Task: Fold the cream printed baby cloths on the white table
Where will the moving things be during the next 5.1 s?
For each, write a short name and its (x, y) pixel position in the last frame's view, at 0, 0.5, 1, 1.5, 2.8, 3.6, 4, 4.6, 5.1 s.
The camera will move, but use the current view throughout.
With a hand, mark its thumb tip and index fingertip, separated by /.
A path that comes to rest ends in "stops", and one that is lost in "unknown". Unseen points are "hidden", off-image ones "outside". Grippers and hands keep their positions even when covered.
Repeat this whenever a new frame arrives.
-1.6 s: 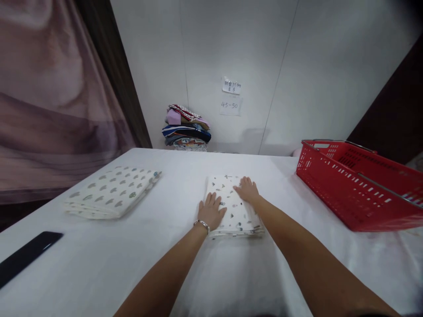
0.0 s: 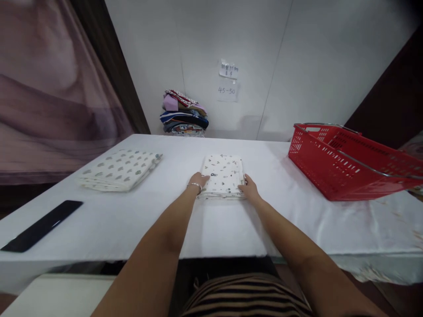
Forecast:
left hand: (209, 176)/(202, 176) (198, 192)/(196, 187) (199, 196)/(200, 193) (199, 196)/(203, 191) (219, 196)/(220, 189) (206, 175)/(201, 172) (206, 180)/(203, 178) (213, 174)/(209, 167) (219, 200)/(221, 188)
right hand: (239, 186)/(244, 174) (234, 194)/(230, 188) (232, 198)/(226, 193) (233, 198)/(226, 193) (230, 184)/(233, 177) (235, 163)/(239, 158) (231, 161)/(233, 154) (242, 166)/(243, 169) (248, 173)/(248, 170)

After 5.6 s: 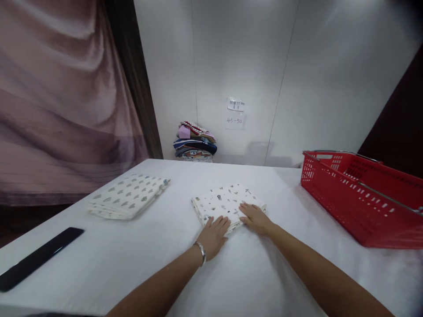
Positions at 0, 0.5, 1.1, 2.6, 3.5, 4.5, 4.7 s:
folded cream cloth with small prints: (227, 204) (228, 206) (230, 208) (232, 211) (236, 212) (235, 208) (233, 208)
left hand: (226, 238)/(232, 223) (227, 238)/(232, 222) (213, 236)/(225, 226) (210, 237)/(216, 228) (206, 199)/(201, 199) (209, 203)/(201, 197) (206, 215)/(199, 209)
right hand: (240, 219)/(237, 209) (240, 219)/(236, 210) (260, 213)/(264, 204) (231, 237)/(227, 218) (255, 198)/(260, 196) (255, 204)/(262, 198) (261, 216)/(269, 210)

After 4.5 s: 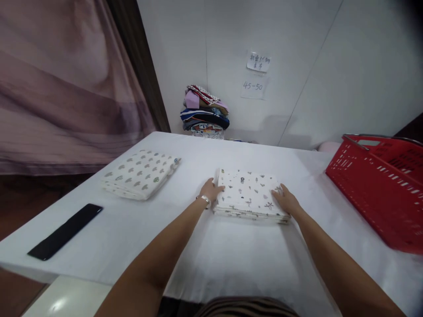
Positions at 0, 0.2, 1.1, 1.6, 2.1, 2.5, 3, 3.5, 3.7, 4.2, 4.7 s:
left hand: (223, 188)/(214, 180) (221, 201)/(212, 193) (217, 212)/(215, 209) (217, 212)/(216, 210) (214, 211)/(215, 208) (215, 210)/(215, 213) (213, 210)/(216, 213) (216, 213)/(218, 212) stops
right hand: (272, 191)/(279, 185) (279, 206)/(287, 198) (222, 208)/(220, 209) (221, 209)/(220, 212) (221, 207)/(220, 211) (221, 207)/(219, 211) (218, 212)/(218, 209) (219, 209)/(219, 209) (220, 209)/(219, 209) (221, 211)/(220, 211) (222, 213)/(220, 212)

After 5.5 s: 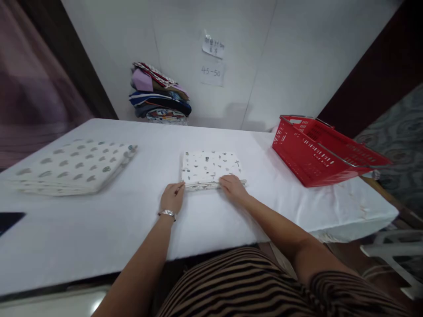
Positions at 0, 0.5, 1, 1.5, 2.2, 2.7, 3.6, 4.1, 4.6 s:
folded cream cloth with small prints: (211, 168) (212, 169) (213, 170) (213, 169) (212, 170) (213, 170) (220, 175) stops
left hand: (183, 187)/(185, 184) (183, 186)/(185, 184) (184, 187)/(186, 185) (184, 187)/(186, 184) (198, 188)/(202, 186) (190, 190)/(198, 184) (210, 202)/(213, 192) (184, 169)/(185, 163) (185, 168)/(189, 164)
right hand: (223, 186)/(218, 184) (243, 176)/(245, 179) (244, 178)/(247, 180) (244, 178)/(243, 175) (234, 186)/(229, 183) (239, 187)/(229, 182) (249, 181)/(241, 177) (201, 207)/(198, 191) (204, 209)/(198, 192)

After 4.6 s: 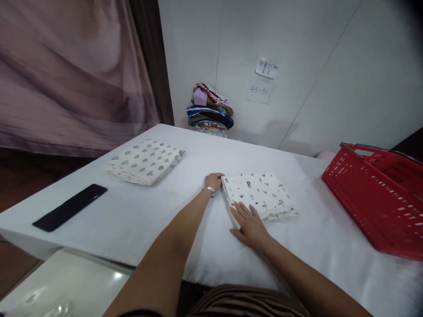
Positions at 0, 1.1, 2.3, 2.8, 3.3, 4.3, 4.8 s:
folded cream cloth with small prints: (258, 196) (257, 195) (255, 193) (249, 194) (255, 192) (257, 195) (256, 197)
left hand: (221, 179)/(225, 176) (224, 176)/(226, 171) (256, 219)/(256, 204) unknown
right hand: (234, 230)/(231, 209) (232, 228)/(231, 206) (274, 170)/(273, 174) (264, 168)/(267, 171) unknown

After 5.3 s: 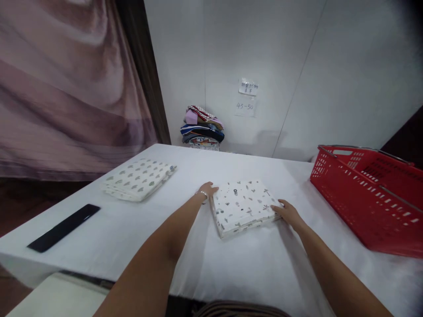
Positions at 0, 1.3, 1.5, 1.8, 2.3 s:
folded cream cloth with small prints: (245, 205) (254, 201) stops
left hand: (219, 187)/(214, 184) (227, 208)/(227, 198) (226, 212)/(227, 199) (225, 209)/(227, 199) (221, 210)/(225, 206)
right hand: (273, 205)/(278, 200) (247, 226)/(247, 209) (249, 230)/(246, 214) (250, 230)/(246, 213) (257, 234)/(252, 220)

